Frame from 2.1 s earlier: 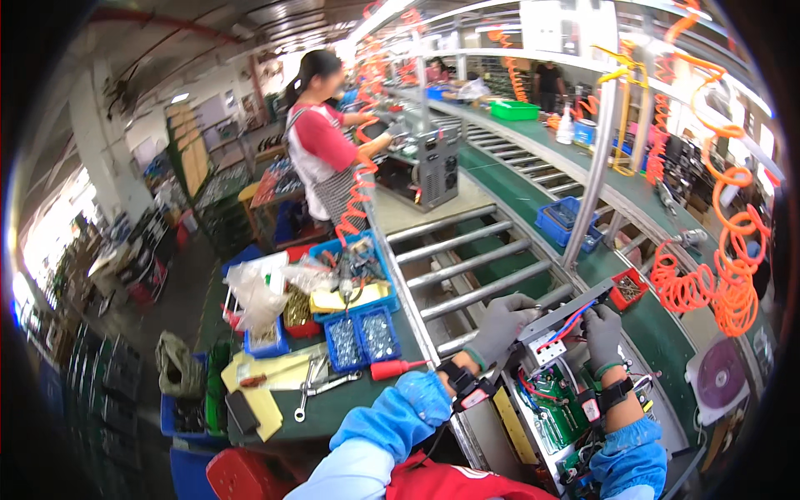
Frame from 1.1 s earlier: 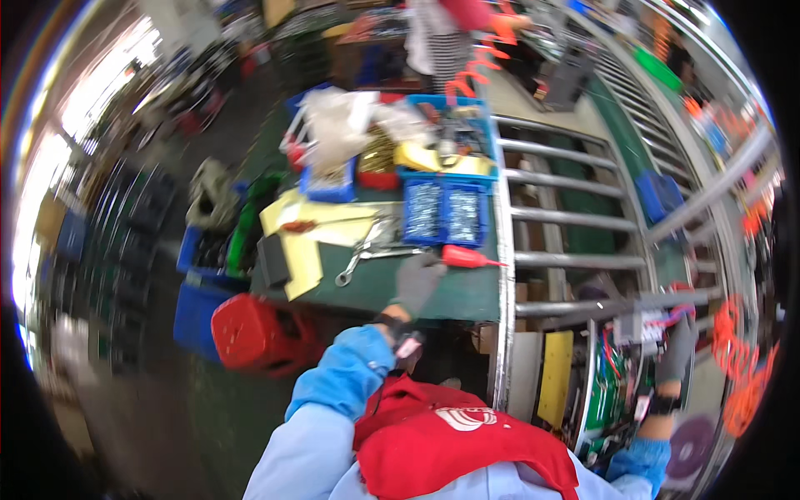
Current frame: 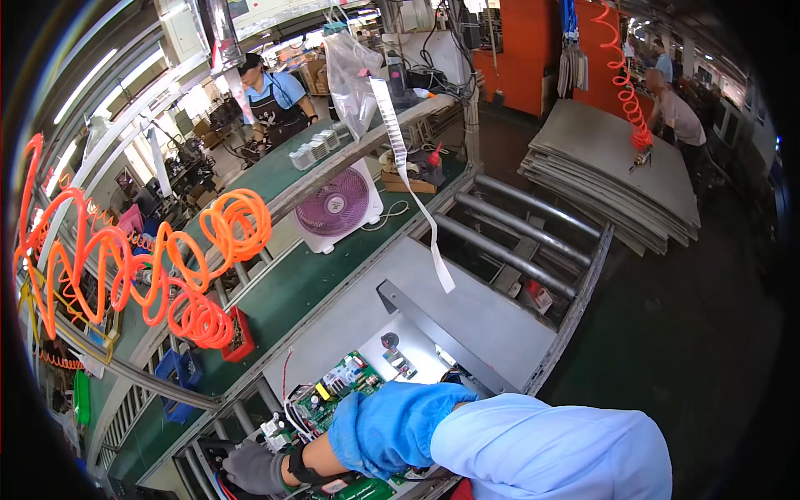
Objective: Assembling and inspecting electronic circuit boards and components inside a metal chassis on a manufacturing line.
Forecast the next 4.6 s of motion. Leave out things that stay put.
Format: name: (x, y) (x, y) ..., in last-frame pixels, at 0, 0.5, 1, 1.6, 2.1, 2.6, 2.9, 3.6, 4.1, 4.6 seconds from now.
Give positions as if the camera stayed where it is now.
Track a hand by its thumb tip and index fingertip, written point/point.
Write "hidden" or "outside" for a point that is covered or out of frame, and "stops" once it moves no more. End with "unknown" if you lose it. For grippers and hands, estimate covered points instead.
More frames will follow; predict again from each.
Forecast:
metal tweezers: hidden hidden hidden hidden hidden outside outside outside hidden (602, 409)
left hand: outside (234, 483)/(246, 474) (217, 436)/(232, 423) (250, 330)/(267, 321) (251, 460)/(258, 449) outside outside outside outside (576, 390)/(567, 376)
right hand: (232, 475)/(237, 468) (238, 475)/(246, 474) (233, 472)/(234, 466) (230, 468)/(236, 467) (258, 466)/(258, 460) (233, 449)/(235, 429) outside outside unknown

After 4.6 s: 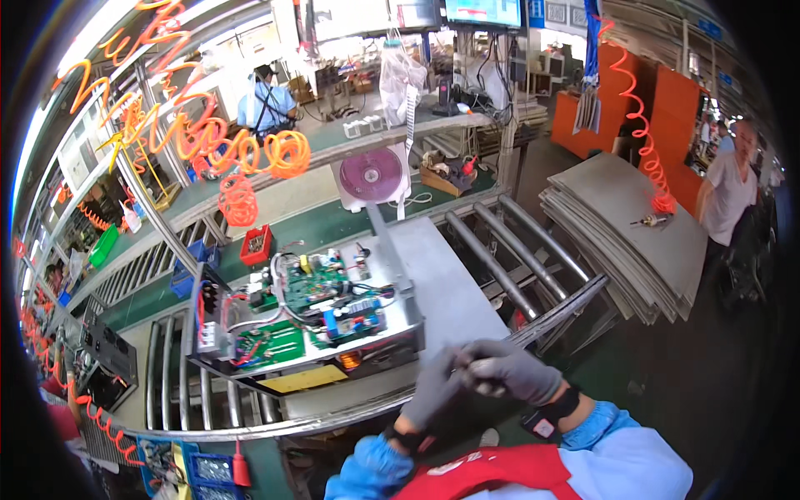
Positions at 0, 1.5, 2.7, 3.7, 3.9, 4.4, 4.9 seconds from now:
metal tweezers: (460, 366) (467, 163) (509, 155) (525, 173) (526, 171) (627, 239) (711, 327)
long white barcode label strip: (408, 152) (440, 150) (422, 165) (390, 153) (390, 153) (390, 153) hidden
small white barcode sticker: hidden (445, 163) (502, 148) (519, 167) (521, 165) (621, 228) (711, 314)
left hand: (465, 360)/(464, 346) (456, 171)/(451, 166) (448, 223)/(444, 223) (493, 291)/(492, 292) (495, 287)/(494, 289) (551, 331)/(555, 326) (655, 379)/(652, 382)
right hand: (470, 367)/(458, 365) (478, 168)/(468, 176) (513, 162)/(508, 164) (527, 178)/(523, 179) (526, 178)/(521, 180) (600, 300)/(591, 300) (713, 333)/(709, 331)

